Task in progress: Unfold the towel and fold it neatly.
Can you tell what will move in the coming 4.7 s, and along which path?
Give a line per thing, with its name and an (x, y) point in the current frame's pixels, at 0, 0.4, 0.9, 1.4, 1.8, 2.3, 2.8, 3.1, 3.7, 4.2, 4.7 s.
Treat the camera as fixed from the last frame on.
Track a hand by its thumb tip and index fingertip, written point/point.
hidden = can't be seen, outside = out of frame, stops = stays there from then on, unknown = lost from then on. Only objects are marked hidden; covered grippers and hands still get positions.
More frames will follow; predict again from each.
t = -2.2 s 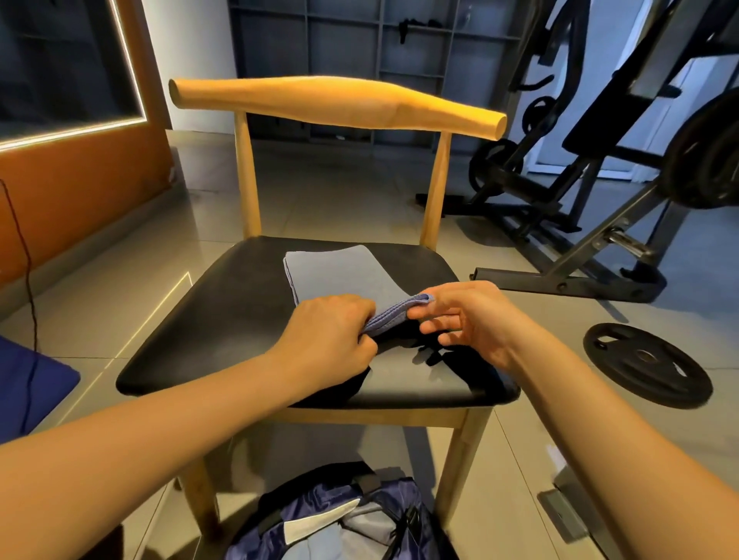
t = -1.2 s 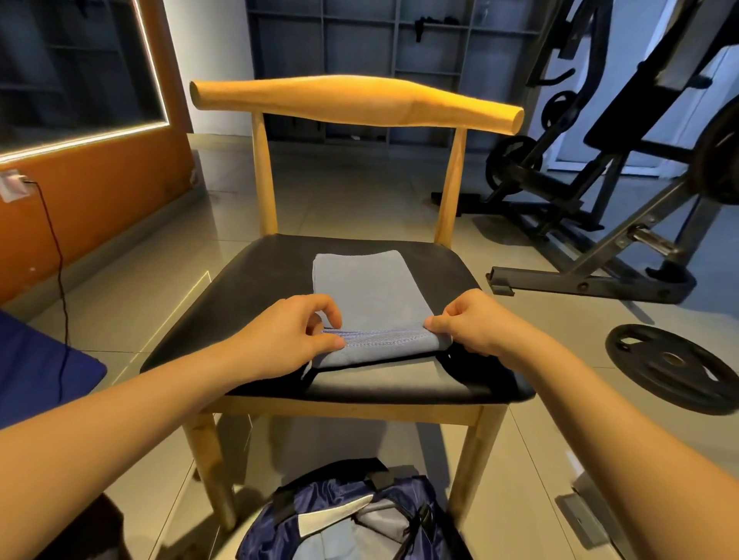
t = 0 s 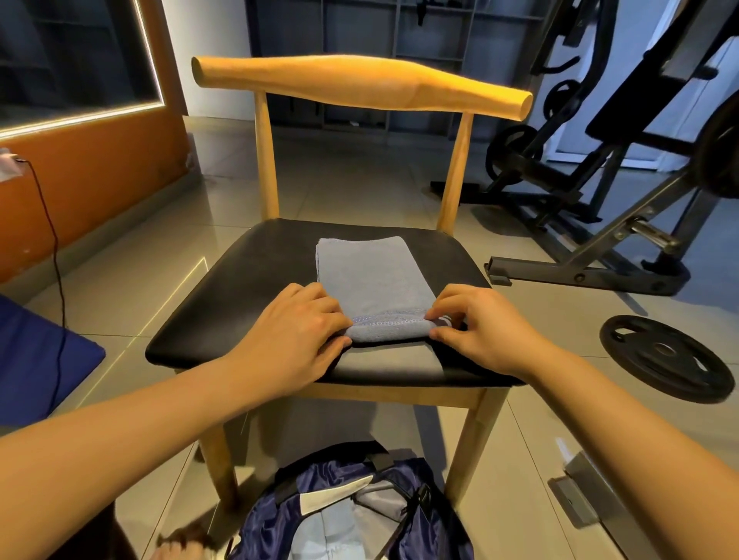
blue towel: (376, 291) (371, 293) (366, 292) (366, 291) (368, 297) (366, 296) (369, 308) (368, 302) (372, 296) (373, 295) (378, 286)
left hand: (354, 333)/(351, 329) (333, 308)/(341, 309) (327, 304)/(324, 307) (346, 328)/(339, 309) (335, 302)/(306, 331) (343, 298)/(329, 301) (328, 299)/(322, 317) (327, 287)/(319, 295) (338, 283)/(338, 288) (346, 271)/(334, 291) (356, 271)/(350, 286)
right hand: (426, 329)/(421, 318) (425, 311)/(418, 315) (415, 296)/(422, 301) (412, 327)/(412, 308) (418, 313)/(428, 329) (408, 301)/(412, 301) (420, 316)/(419, 321) (413, 298)/(409, 297) (407, 309)/(406, 299) (399, 290)/(403, 289) (398, 283)/(404, 276)

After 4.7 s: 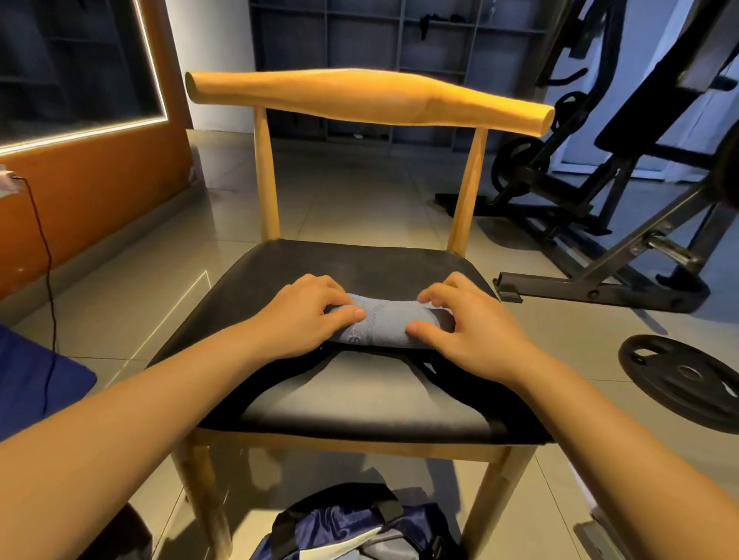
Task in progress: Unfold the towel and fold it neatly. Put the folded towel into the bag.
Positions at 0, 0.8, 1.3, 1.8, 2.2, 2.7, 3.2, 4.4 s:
blue towel: (387, 322) (387, 306) (386, 310) (387, 323) (407, 297) (478, 411) outside outside
navy duffel bag: (356, 529) (356, 529) (356, 529) (356, 529) (356, 529) (356, 529) (356, 529) outside
left hand: (363, 307)/(356, 319) (366, 276)/(359, 300) (390, 286)/(357, 315) (390, 298)/(352, 313) (394, 284)/(380, 286) (431, 306)/(416, 322) (471, 497)/(456, 472) (379, 536)/(367, 519)
right hand: (409, 320)/(416, 310) (416, 288)/(416, 293) (422, 286)/(415, 291) (425, 278)/(446, 274) (452, 258)/(447, 293) (440, 343)/(439, 346) (442, 555)/(458, 514) outside

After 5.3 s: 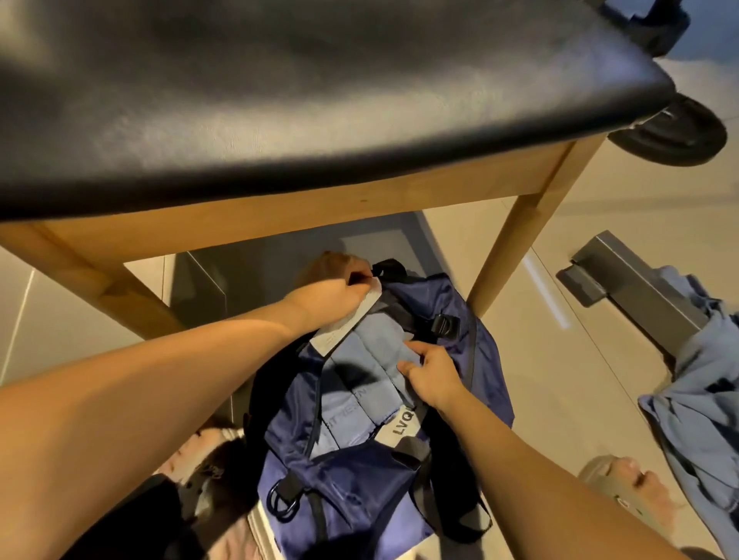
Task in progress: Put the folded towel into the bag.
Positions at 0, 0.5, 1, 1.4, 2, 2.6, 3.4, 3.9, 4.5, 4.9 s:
blue towel: (393, 352) (379, 338) (391, 350) (404, 354) (402, 351) (388, 349) (378, 340) (367, 336) (370, 336) (394, 354)
left hand: (376, 278)/(367, 288) (366, 280)/(361, 286) (359, 266)/(357, 270) (355, 259)/(353, 263) (352, 286)/(350, 280) (346, 274)/(346, 277) (346, 280)/(345, 280) (354, 280)/(349, 282) (359, 296)/(338, 303) (369, 313)/(369, 298)
right hand: (402, 365)/(396, 350) (374, 348)/(381, 331) (392, 343)/(385, 332) (403, 351)/(385, 336) (405, 350)/(392, 338) (394, 348)/(381, 328) (393, 341)/(372, 326) (383, 341)/(385, 326) (384, 348)/(386, 330) (402, 360)/(399, 342)

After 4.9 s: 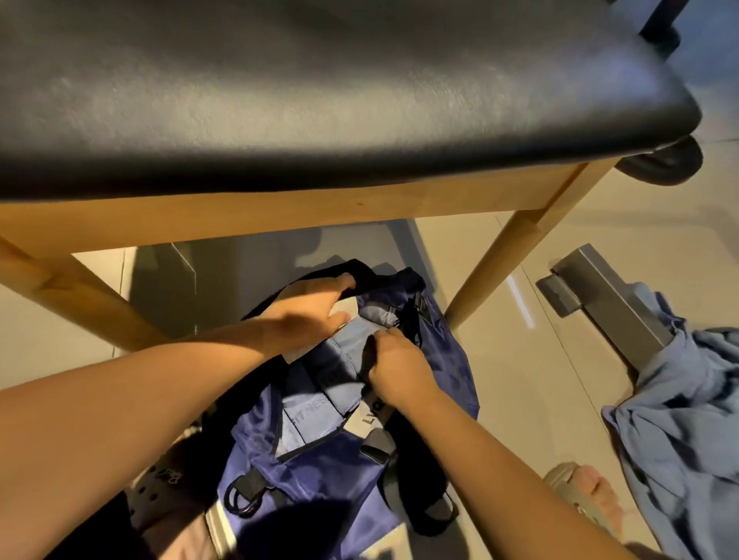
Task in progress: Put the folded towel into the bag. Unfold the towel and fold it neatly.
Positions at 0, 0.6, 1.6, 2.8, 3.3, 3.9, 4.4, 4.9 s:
navy duffel bag: (344, 418) (390, 442) (446, 466) hidden hidden hidden hidden hidden
left hand: (350, 313)/(351, 297) (353, 346)/(361, 328) (381, 374)/(379, 324) outside/(695, 412) outside unknown
right hand: (380, 363)/(378, 343) (419, 378)/(401, 343) (442, 398)/(449, 415) outside outside unknown

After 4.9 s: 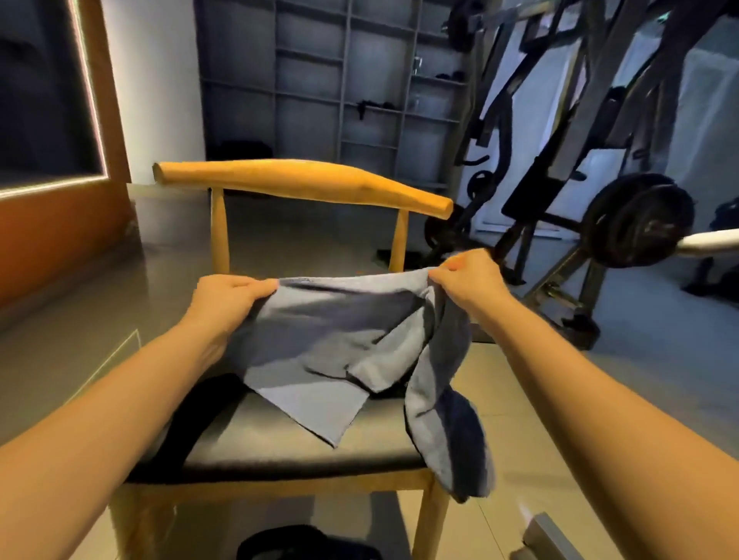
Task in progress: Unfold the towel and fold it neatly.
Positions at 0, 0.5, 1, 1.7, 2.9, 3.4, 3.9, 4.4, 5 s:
blue towel: (369, 346) (372, 367) (353, 360) (334, 366) (335, 387) (341, 388) (361, 389) (361, 386) (347, 399)
left hand: (279, 284)/(275, 289) (344, 307)/(351, 304) (261, 276)/(262, 276) (302, 397)/(312, 374) (283, 383)/(279, 377) (306, 372)/(319, 371) (334, 376)/(335, 372) (346, 376)/(351, 364) (375, 364)/(380, 343)
right hand: (436, 275)/(446, 292) (344, 287)/(342, 293) (414, 322)/(425, 333) (443, 307)/(432, 302) (423, 387)/(428, 400) (413, 388)/(416, 395) (456, 370)/(455, 373) (441, 350)/(446, 359) (376, 353)/(373, 358)

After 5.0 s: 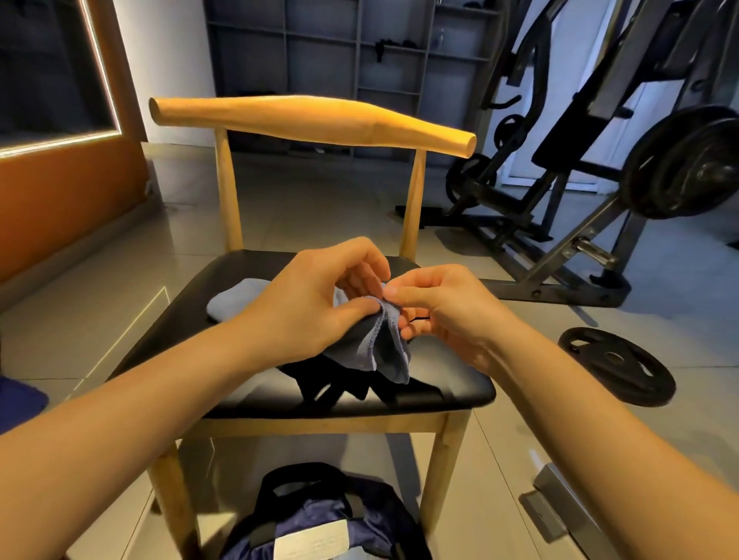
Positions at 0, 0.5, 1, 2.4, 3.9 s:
blue towel: (352, 341) (349, 336) (351, 355) (353, 351) (399, 339)
left hand: (381, 305)/(386, 282) (387, 295)/(363, 300) (371, 340)/(365, 335) (387, 300)/(386, 303) (355, 294)/(365, 295)
right hand: (384, 295)/(381, 301) (390, 297)/(378, 298) (413, 305)/(403, 308) (395, 301)/(387, 306) (504, 324)/(493, 321)

